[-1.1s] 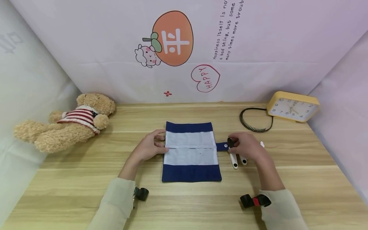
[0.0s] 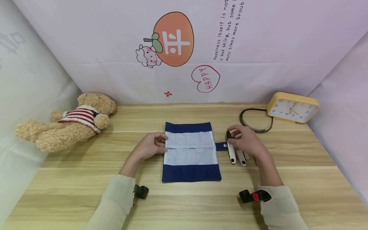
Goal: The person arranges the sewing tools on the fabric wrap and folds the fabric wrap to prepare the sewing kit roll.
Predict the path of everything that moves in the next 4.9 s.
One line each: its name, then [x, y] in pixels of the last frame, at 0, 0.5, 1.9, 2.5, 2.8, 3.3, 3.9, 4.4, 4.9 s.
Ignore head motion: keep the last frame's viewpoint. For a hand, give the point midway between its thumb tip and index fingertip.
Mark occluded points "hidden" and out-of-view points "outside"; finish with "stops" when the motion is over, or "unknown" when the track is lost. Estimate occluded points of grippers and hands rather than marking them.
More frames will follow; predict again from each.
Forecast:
white thread snips with black cap: [231, 148] [226, 138] [198, 129] [187, 129] [184, 130] [180, 131] [177, 134] [175, 139] [174, 143]
right hand: [231, 136] [230, 125] [204, 116] [192, 116] [190, 118] [187, 120] [182, 124] [179, 128] [178, 132]

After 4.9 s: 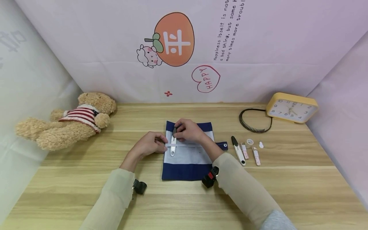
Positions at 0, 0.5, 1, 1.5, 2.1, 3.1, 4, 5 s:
left hand: [170, 147] [170, 147] [171, 146] [171, 143] [176, 138] [181, 140] [184, 142] [183, 146]
right hand: [178, 132] [176, 135] [177, 136] [187, 132] [203, 129] [228, 129] [233, 135] [233, 137]

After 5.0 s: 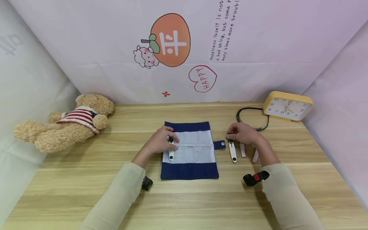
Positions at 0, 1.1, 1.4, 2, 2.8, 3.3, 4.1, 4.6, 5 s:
white thread snips with black cap: [232, 149] [226, 137] [221, 134] [208, 132] [197, 128] [192, 128] [186, 131] [185, 132] [182, 136]
right hand: [230, 136] [227, 122] [224, 120] [214, 118] [206, 115] [200, 116] [193, 120] [192, 121] [188, 124]

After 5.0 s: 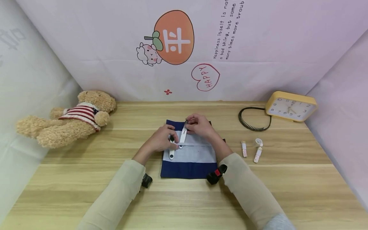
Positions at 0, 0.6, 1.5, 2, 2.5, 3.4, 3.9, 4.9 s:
white thread snips with black cap: [183, 135] [183, 138] [183, 143] [183, 146] stops
left hand: [181, 146] [181, 146] [181, 146] [181, 146] [182, 139] [190, 133] [193, 135] [196, 143]
right hand: [190, 123] [187, 126] [186, 131] [186, 134] [190, 131] [214, 125] [227, 124] [255, 130]

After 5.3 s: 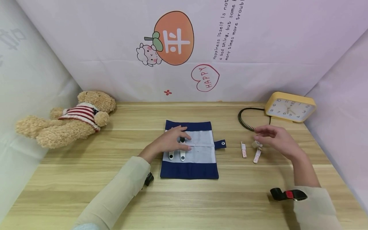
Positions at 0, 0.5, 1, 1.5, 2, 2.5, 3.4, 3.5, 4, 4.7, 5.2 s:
small spool of beige thread: [256, 144] [257, 142] [255, 142] [252, 137] [239, 132] [224, 128] [205, 131] [202, 132] [195, 135] [192, 138] [190, 140]
right hand: [259, 134] [259, 139] [257, 141] [254, 136] [242, 131] [227, 127] [208, 129] [205, 130] [198, 133] [195, 138] [193, 137]

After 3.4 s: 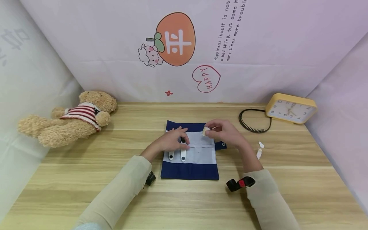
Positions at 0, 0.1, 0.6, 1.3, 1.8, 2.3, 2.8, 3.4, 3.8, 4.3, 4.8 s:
small spool of beige thread: [206, 132] [203, 132] [195, 136] [192, 139] [191, 140] stops
right hand: [209, 130] [206, 131] [198, 133] [196, 138] [194, 137] [194, 138] stops

